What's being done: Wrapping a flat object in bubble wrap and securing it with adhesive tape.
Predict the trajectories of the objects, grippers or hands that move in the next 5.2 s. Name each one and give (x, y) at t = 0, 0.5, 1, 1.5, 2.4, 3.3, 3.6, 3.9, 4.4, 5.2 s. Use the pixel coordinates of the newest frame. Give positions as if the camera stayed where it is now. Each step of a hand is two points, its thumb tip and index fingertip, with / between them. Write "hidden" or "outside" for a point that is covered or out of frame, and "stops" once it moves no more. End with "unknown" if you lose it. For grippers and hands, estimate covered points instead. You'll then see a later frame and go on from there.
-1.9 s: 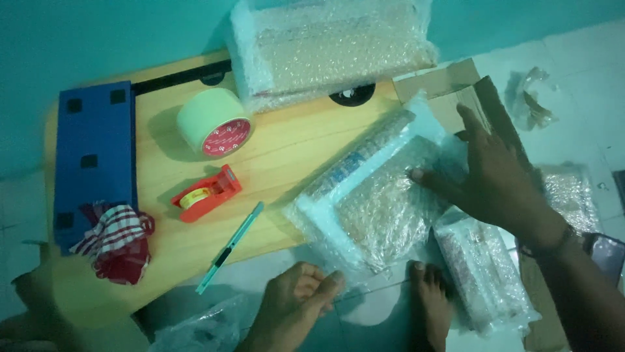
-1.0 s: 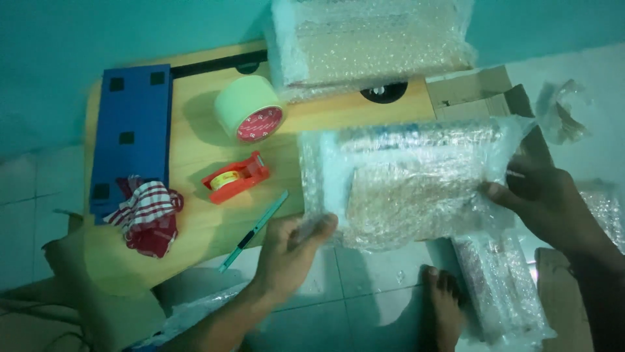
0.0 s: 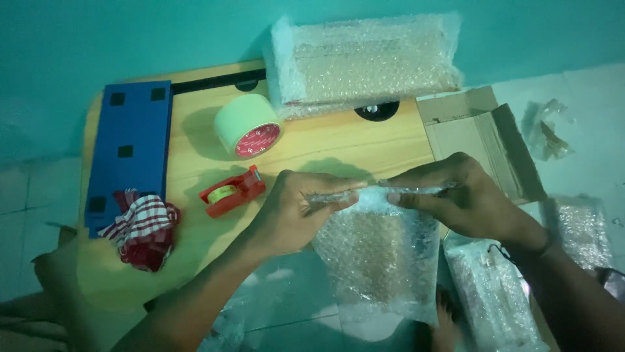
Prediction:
bubble-wrapped flat package with blue lettering: (379, 249) (377, 253) (372, 258) (373, 257) (377, 238) (372, 232) stops
red tape dispenser: (232, 192) (232, 192) (232, 192) (232, 192) (241, 199) (311, 200) (315, 202) (309, 190) (323, 193) (318, 190)
left hand: (341, 207)/(361, 181) (331, 213)/(363, 185) (329, 208)/(361, 188) (340, 208)/(350, 181) (237, 217)/(229, 185) (292, 214)/(301, 178) (294, 211)/(305, 180) (285, 201)/(292, 169) (289, 205)/(316, 174) (297, 202)/(310, 180)
right hand: (401, 209)/(394, 201) (409, 211)/(389, 196) (390, 202)/(389, 204) (385, 205)/(370, 189) (377, 167)/(365, 156) (335, 213)/(334, 197) (339, 214)/(339, 202) (364, 210)/(352, 207) (365, 207)/(387, 216) (384, 195)/(410, 204)

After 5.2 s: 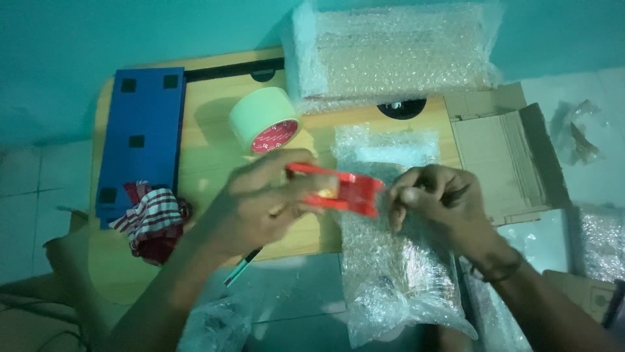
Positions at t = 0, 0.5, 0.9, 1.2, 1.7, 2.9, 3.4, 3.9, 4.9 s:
bubble-wrapped flat package with blue lettering: (395, 240) (395, 240) (395, 240) (397, 235) (410, 241) (451, 255) (466, 267) (463, 264) (435, 256)
red tape dispenser: (337, 190) (263, 190) (264, 174) stops
left hand: (314, 202)/(331, 181) (257, 213)/(258, 174) (361, 198)/(350, 150) (378, 154)/(353, 124) (391, 177)/(396, 172) (438, 257)/(436, 268) (447, 266)/(437, 273) (452, 255)/(431, 265) (446, 230)/(437, 232)
right hand: (408, 199)/(437, 210) (419, 213)/(417, 203) (446, 153)/(450, 135) (412, 158)/(440, 101) (435, 187)/(466, 121) (481, 284)/(457, 276) (474, 292)/(456, 310) (457, 288)/(440, 312) (444, 253)/(436, 256)

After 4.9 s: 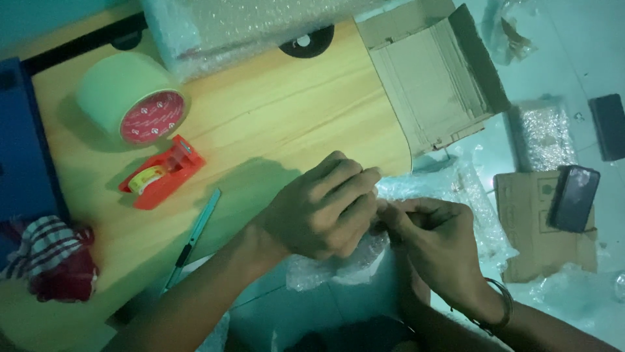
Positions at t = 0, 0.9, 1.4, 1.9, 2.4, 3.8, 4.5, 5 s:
bubble-wrapped flat package with blue lettering: (376, 220) (352, 250) (355, 255) (377, 228) (384, 117) outside hidden hidden
loose bubble wrap sheet: (210, 328) (210, 328) (210, 328) (210, 328) (210, 328) (210, 328) (210, 328) (189, 337)
left hand: (377, 193)/(369, 198) (341, 185)/(348, 176) (346, 165)/(356, 149) (327, 158)/(311, 106) (290, 232)/(273, 186) (215, 39)/(161, 9) outside (88, 339)/(104, 315)
right hand: (387, 212)/(382, 215) (375, 225)/(394, 231) (388, 198)/(419, 166) (424, 178)/(441, 150) (456, 125)/(449, 130) outside outside outside

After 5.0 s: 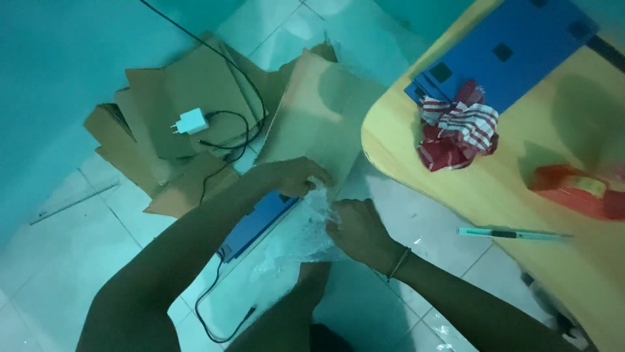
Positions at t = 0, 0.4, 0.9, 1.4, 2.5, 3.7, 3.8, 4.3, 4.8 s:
loose bubble wrap sheet: (293, 240) (313, 205) (418, 192) (493, 246) (532, 250) (517, 227) (524, 233) (605, 301) (608, 294)
left hand: (320, 185)/(336, 186) (320, 188)/(333, 177) (420, 193)/(400, 146) outside outside outside outside outside outside
right hand: (326, 217)/(333, 216) (365, 208)/(373, 205) (557, 264)/(597, 266) outside outside outside outside outside outside

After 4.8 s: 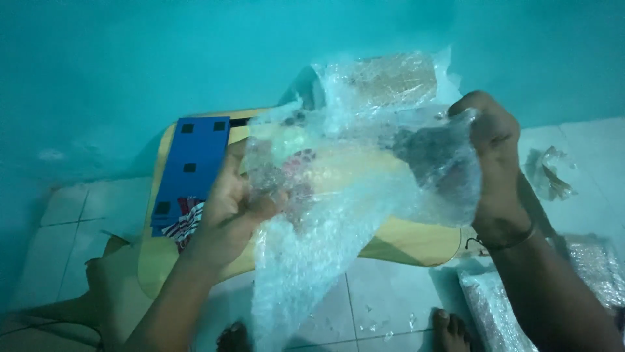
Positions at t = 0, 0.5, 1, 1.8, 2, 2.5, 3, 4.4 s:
loose bubble wrap sheet: (347, 200) (387, 203) (385, 199) (417, 134) (434, 129) (413, 207) (431, 174) (437, 239)
left hand: (281, 204)/(265, 143) (329, 226)/(334, 200) (320, 186)/(332, 183) (447, 238)/(380, 185) (391, 193)/(377, 184) (372, 192)/(381, 183) (445, 239)/(481, 228) (418, 228)/(423, 205)
right hand: (446, 134)/(451, 132) (430, 149)/(470, 89) (483, 108)/(480, 99) (423, 180)/(486, 57) (448, 168)/(523, 58) (474, 229)/(495, 71) (456, 213)/(511, 51) (438, 215)/(436, 122)

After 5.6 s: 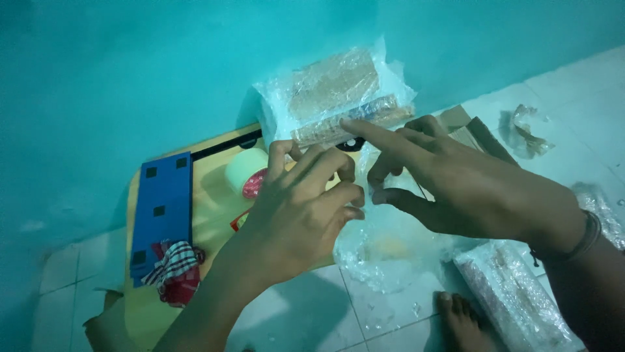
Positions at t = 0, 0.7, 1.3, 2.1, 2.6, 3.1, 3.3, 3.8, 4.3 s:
loose bubble wrap sheet: (386, 230) (392, 233) (390, 220) (360, 128) (406, 168) (325, 161) (316, 161) (330, 172) (337, 194)
left hand: (356, 210)/(357, 207) (363, 206)/(367, 206) (333, 222)/(349, 221) (276, 84)/(300, 70) (311, 147)/(309, 102) (167, 68)/(159, 45) (179, 71)/(167, 60) (180, 86)/(175, 87) (235, 110)/(233, 111)
right hand: (397, 211)/(348, 122) (411, 214)/(362, 119) (406, 193)/(362, 127) (344, 246)/(389, 128) (576, 77)/(535, 27) (450, 210)/(456, 190) (442, 200)/(437, 173) (543, 232)/(466, 207) (467, 243)/(458, 239)

